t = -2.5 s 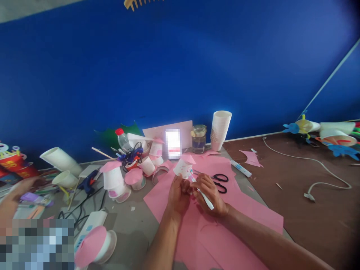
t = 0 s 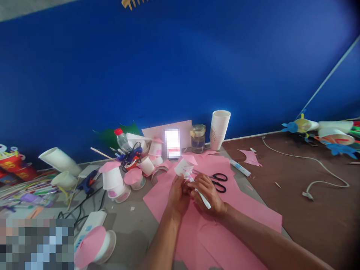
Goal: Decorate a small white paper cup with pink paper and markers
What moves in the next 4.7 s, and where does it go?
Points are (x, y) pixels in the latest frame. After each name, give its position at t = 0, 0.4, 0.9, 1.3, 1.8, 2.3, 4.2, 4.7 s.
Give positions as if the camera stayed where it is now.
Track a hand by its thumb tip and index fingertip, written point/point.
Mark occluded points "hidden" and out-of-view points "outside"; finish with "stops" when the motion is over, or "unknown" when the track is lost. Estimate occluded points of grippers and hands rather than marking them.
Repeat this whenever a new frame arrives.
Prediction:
small white paper cup: (184, 170) (184, 170) (184, 170) (185, 170) (186, 170) (186, 170) (197, 178) (195, 182)
pink paper cone: (190, 160) (190, 160) (190, 160) (192, 160) (192, 160) (193, 161) (202, 168) (193, 173)
white marker with pink band: (203, 198) (204, 198) (205, 198) (205, 200) (204, 198) (204, 198) hidden (209, 179)
left hand: (184, 173)/(182, 182) (185, 173)/(182, 182) (185, 172)/(183, 181) (187, 173)/(185, 181) (187, 173)/(185, 180) (187, 173)/(186, 180) (190, 175)/(191, 174) (198, 183)/(197, 176)

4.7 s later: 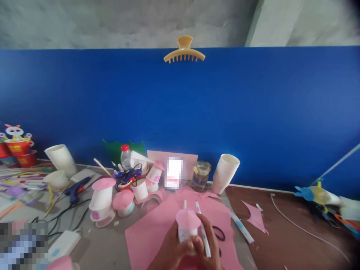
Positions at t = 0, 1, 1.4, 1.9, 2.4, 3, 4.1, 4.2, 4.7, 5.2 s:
small white paper cup: (187, 232) (168, 214) (170, 213) (182, 225) (182, 220) (180, 215) (179, 218) (179, 218) (181, 215) (182, 216)
pink paper cone: (188, 219) (167, 198) (167, 197) (184, 213) (191, 218) (191, 216) (188, 217) (189, 217) (200, 213) (200, 210)
white marker with pink band: (204, 234) (195, 239) (197, 237) (209, 229) (213, 229) (213, 223) (211, 226) (211, 225) (217, 219) (217, 218)
left hand: (190, 238)/(191, 224) (160, 206)/(175, 217) (160, 206)/(179, 220) (189, 230)/(182, 214) (186, 233)/(184, 210) (179, 218)/(177, 208) (172, 210)/(179, 208) (175, 211)/(178, 208) stops
right hand: (197, 237)/(198, 217) (188, 237)/(189, 223) (192, 231)/(190, 220) (202, 223)/(202, 210) (204, 220)/(204, 211) (203, 216)/(205, 208) (198, 219)/(199, 208) (198, 220)/(199, 209) (208, 212)/(209, 203) (208, 212)/(209, 204)

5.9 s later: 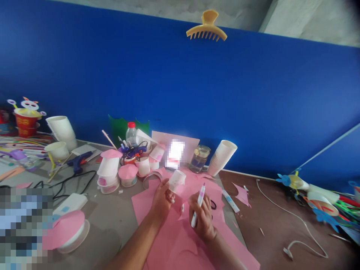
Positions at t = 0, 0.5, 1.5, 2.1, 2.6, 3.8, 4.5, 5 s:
small white paper cup: (177, 181) (176, 181) (173, 172) stops
pink paper cone: (190, 202) (189, 203) (181, 198) (164, 181) (161, 179) (166, 179) (167, 180) (167, 182)
white marker with pink band: (198, 207) (198, 208) (194, 207) (191, 212) (189, 218) (183, 220) (182, 225) (181, 230)
left hand: (171, 182)/(169, 180) (170, 182)/(168, 178) (179, 187)/(182, 199) (164, 179)/(166, 182) (161, 180)/(162, 180) (163, 180)/(164, 187) (164, 180)/(164, 192) (165, 178)/(166, 193)
right hand: (194, 205)/(190, 201) (192, 209)/(186, 207) (187, 207)/(185, 200) (184, 214)/(180, 203) (186, 217)/(182, 212) (179, 219)/(172, 216) (177, 222)/(174, 228) (173, 227)/(175, 234)

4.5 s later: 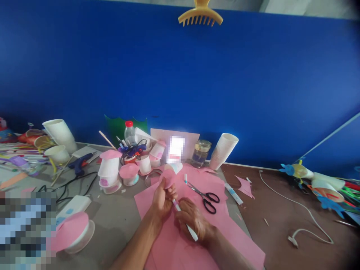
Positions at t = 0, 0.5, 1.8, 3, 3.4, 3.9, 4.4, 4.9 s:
pink paper cone: (169, 177) (169, 179) (167, 177) (172, 179) (169, 181) (181, 192) (182, 191) (167, 181)
white and blue glue tube: (234, 194) (234, 194) (234, 194) hidden (213, 180) (194, 187) (192, 188) (179, 207)
left hand: (165, 177)/(166, 189) (167, 175)/(168, 190) (164, 174)/(168, 186) (173, 176)/(172, 178) (170, 177)/(171, 179) (179, 182)/(185, 185) (181, 184)/(185, 185) (168, 176)/(172, 190)
right hand: (180, 218)/(178, 224) (177, 223)/(180, 229) (179, 212)/(177, 217) (229, 185)/(231, 180) (214, 181)/(211, 177) (194, 189)/(192, 186) (191, 196)/(191, 176) (178, 199)/(178, 191)

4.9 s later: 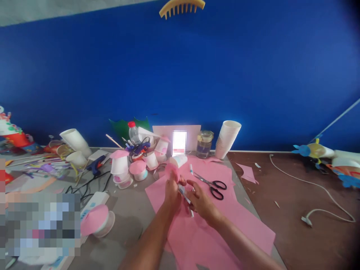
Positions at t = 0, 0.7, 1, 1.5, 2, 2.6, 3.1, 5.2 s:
pink paper cone: (172, 173) (170, 172) (170, 172) (175, 173) (180, 175) (183, 176) (185, 177) hidden
white and blue glue tube: (185, 195) (180, 198) (181, 198) (198, 176) (197, 188) (199, 186) (198, 184) hidden
left hand: (172, 169)/(178, 181) (171, 168)/(174, 179) (171, 170)/(171, 175) unknown
right hand: (184, 188)/(184, 181) (179, 191)/(178, 207) (180, 196)/(182, 214) (200, 181)/(195, 178) (194, 188)/(192, 176) (196, 185)/(195, 179) (194, 185)/(192, 180) (190, 157)/(184, 147)

